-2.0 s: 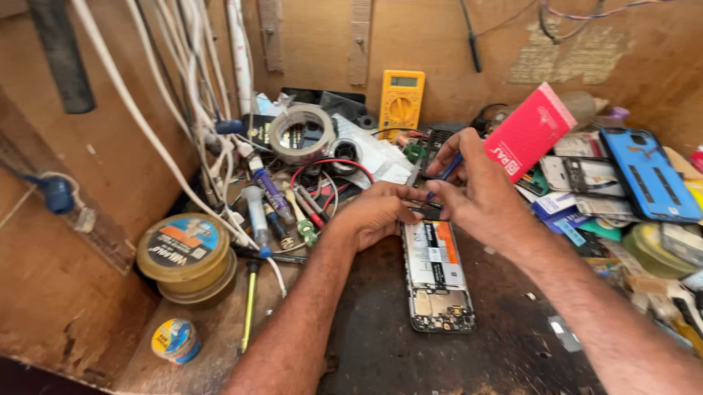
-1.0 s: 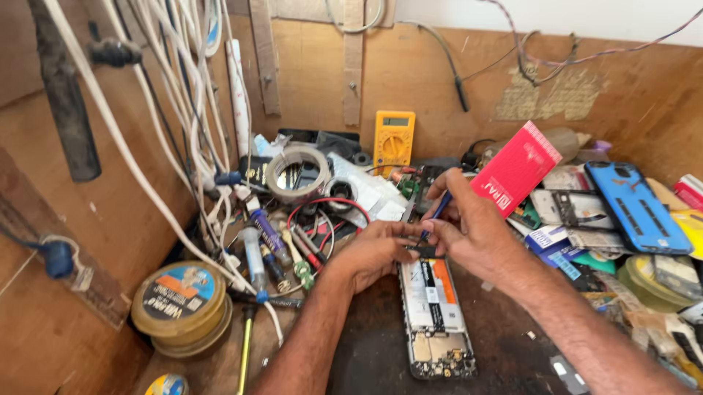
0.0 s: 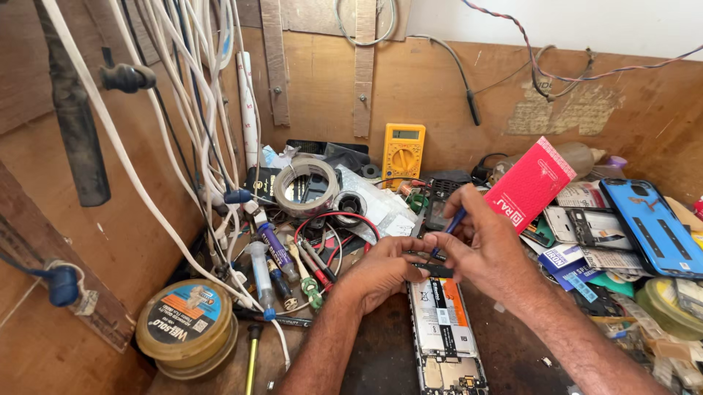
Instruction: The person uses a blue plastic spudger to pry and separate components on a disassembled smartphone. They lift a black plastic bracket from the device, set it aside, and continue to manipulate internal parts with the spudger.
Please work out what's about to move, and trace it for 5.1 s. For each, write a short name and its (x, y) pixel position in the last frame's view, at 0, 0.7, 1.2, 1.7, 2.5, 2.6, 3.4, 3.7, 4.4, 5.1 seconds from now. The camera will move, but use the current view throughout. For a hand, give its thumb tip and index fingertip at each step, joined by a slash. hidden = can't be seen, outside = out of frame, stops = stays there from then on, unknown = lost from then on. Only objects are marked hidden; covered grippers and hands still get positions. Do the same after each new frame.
disassembled smartphone: (444, 331) (453, 331) (454, 316) (450, 292) (449, 289) (450, 290) (450, 301) (451, 303) (455, 305) (459, 306)
thin blue spudger tool: (450, 228) (462, 229) (481, 224) (486, 259) (484, 260) (484, 260) (520, 258) (512, 254) (542, 249) (532, 250)
left hand: (420, 278)/(431, 250) (431, 275)/(443, 249) (434, 266)/(446, 240) (436, 249)/(444, 226) (446, 241)/(446, 236) (446, 240)/(447, 237) (445, 255)/(447, 254) (444, 259)/(448, 257) (449, 261)/(451, 259) (452, 263)/(454, 260)
right hand: (433, 236)/(450, 222) (447, 240)/(463, 222) (465, 228)/(475, 204) (473, 261)/(478, 272) (459, 264)/(460, 268) (459, 264)/(460, 269) (508, 269)/(511, 268) (498, 264)/(504, 260) (530, 258)/(537, 257) (516, 259)/(528, 256)

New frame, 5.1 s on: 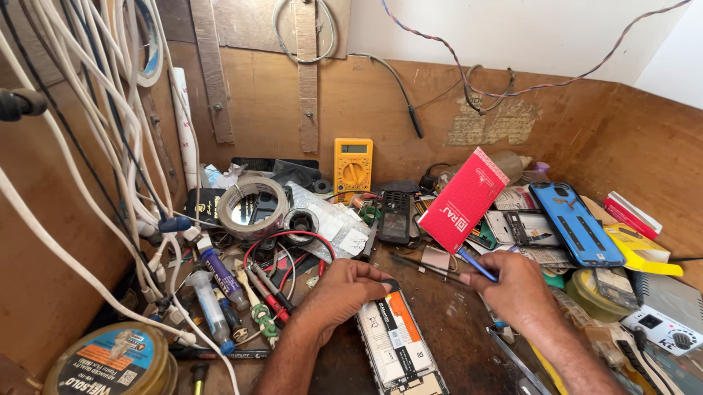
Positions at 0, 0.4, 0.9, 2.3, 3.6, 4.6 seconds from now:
disassembled smartphone: (398, 347) (400, 348) (402, 350) (398, 339) (406, 327) (408, 328)
thin blue spudger tool: (478, 266) (488, 259) (469, 271) (421, 258) (424, 248) (419, 250)
black tweezers: (427, 268) (438, 261) (433, 262) (395, 237) stops
left hand: (387, 292)/(390, 287) (390, 292)/(393, 287) (391, 295)/(396, 289) (366, 252)/(390, 271) (394, 269)/(399, 265) (396, 272)/(399, 266)
right hand: (461, 278)/(474, 272) (476, 271)/(487, 261) (459, 286)/(465, 275) (411, 270)/(411, 264) (414, 260)/(404, 260) (408, 263)/(404, 264)

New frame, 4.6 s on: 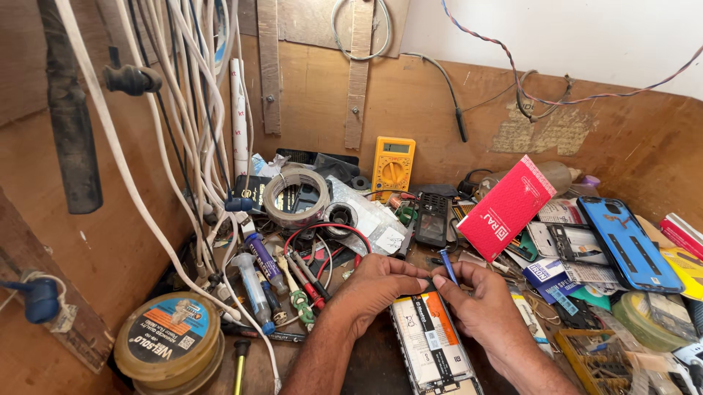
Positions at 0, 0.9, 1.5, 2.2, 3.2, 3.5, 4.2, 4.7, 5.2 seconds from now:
thin blue spudger tool: (449, 268) (482, 239) (479, 267) (480, 271) (463, 255) (462, 253) stops
right hand: (438, 280)/(432, 280) (473, 252)/(471, 243) (479, 272)/(488, 245) (477, 274)/(487, 250) (450, 259)/(462, 237) (448, 258)/(464, 238) (441, 258)/(450, 234) (439, 260)/(460, 229) (442, 260)/(452, 237)

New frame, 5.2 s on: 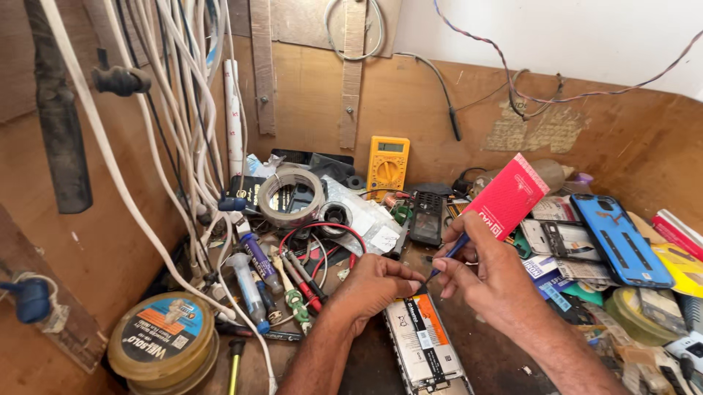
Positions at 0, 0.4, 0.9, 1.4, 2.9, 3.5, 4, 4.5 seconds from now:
disassembled smartphone: (424, 347) (426, 348) (421, 342) (413, 337) (410, 265) (386, 289) (372, 303) (363, 312)
thin blue spudger tool: (449, 256) (451, 258) (460, 261) (505, 284) hidden hidden hidden hidden
left hand: (416, 290)/(420, 283) (418, 290)/(422, 285) (415, 288)/(421, 281) (414, 289)/(418, 275) (372, 246)/(374, 235) (376, 329)/(357, 265) (365, 341)/(342, 269) (365, 353)/(331, 277)
right hand: (437, 262)/(446, 242) (437, 260)/(451, 243) (444, 265)/(462, 239) (500, 287)/(504, 283) (464, 266)/(450, 254) (430, 281)/(416, 269) (425, 280)/(422, 271) (427, 285)/(425, 268)

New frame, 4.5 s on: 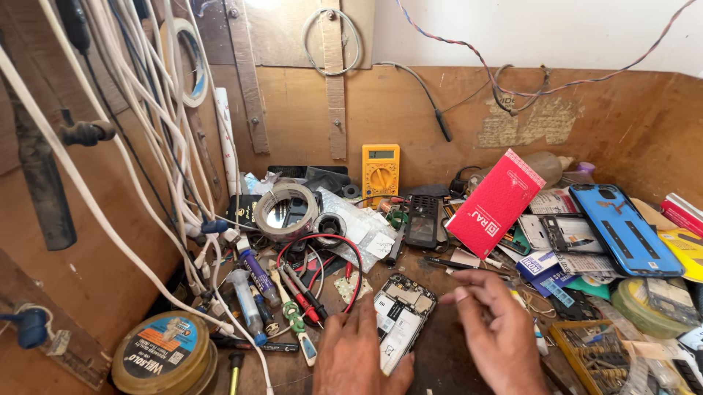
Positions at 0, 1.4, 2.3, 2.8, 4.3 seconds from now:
disassembled smartphone: (397, 323) (424, 317) (435, 310) (424, 312) (434, 300)
blue phone back cover: (625, 229) (625, 229) (625, 229) (625, 229) (581, 237)
left hand: (403, 363)/(362, 290) (433, 339)/(414, 293) (439, 336)/(431, 300) (429, 334)/(426, 289) (444, 311)/(427, 266)
right hand: (458, 292)/(454, 275) (453, 312)/(442, 276) (477, 312)/(477, 283) (468, 304)/(472, 278) (585, 270)/(598, 269)

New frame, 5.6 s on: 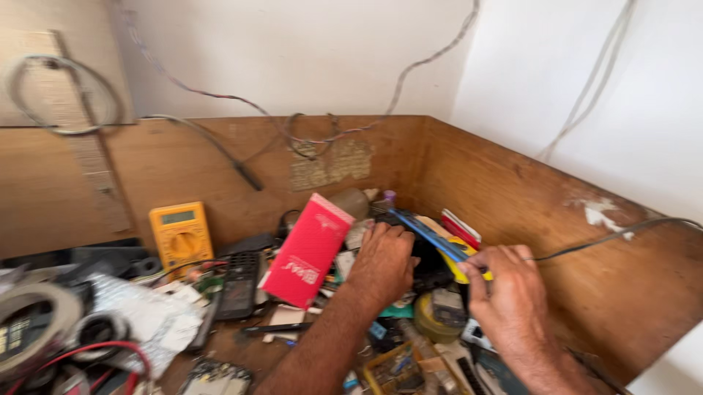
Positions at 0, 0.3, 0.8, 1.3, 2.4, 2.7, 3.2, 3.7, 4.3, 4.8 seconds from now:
disassembled smartphone: (214, 383) (214, 383) (214, 383) (214, 383) (214, 383) (214, 383) (214, 383) (214, 383) outside outside
blue phone back cover: (433, 238) (438, 242) (439, 233) (428, 233) (409, 242) (404, 244) (400, 268) stops
black plastic bracket: hidden (390, 225) (395, 224) hidden hidden (319, 300) (276, 367) (285, 343) (286, 355) (294, 345)
left hand: (415, 264)/(410, 247) (412, 280)/(405, 255) (397, 261)/(405, 247) (359, 262)/(372, 233) (340, 306)/(343, 289) (300, 296)/(308, 304) (258, 347)/(265, 345) (235, 362)/(235, 355) outside/(229, 372) outside/(232, 378)
right hand: (468, 266)/(476, 264) (470, 270)/(480, 270) (471, 263)/(484, 262) (453, 262)/(464, 262) (407, 281)/(415, 279) (390, 286)/(397, 277) (272, 345)/(274, 331) (289, 325)/(281, 323) (284, 347)/(283, 329) (295, 335)/(288, 317)

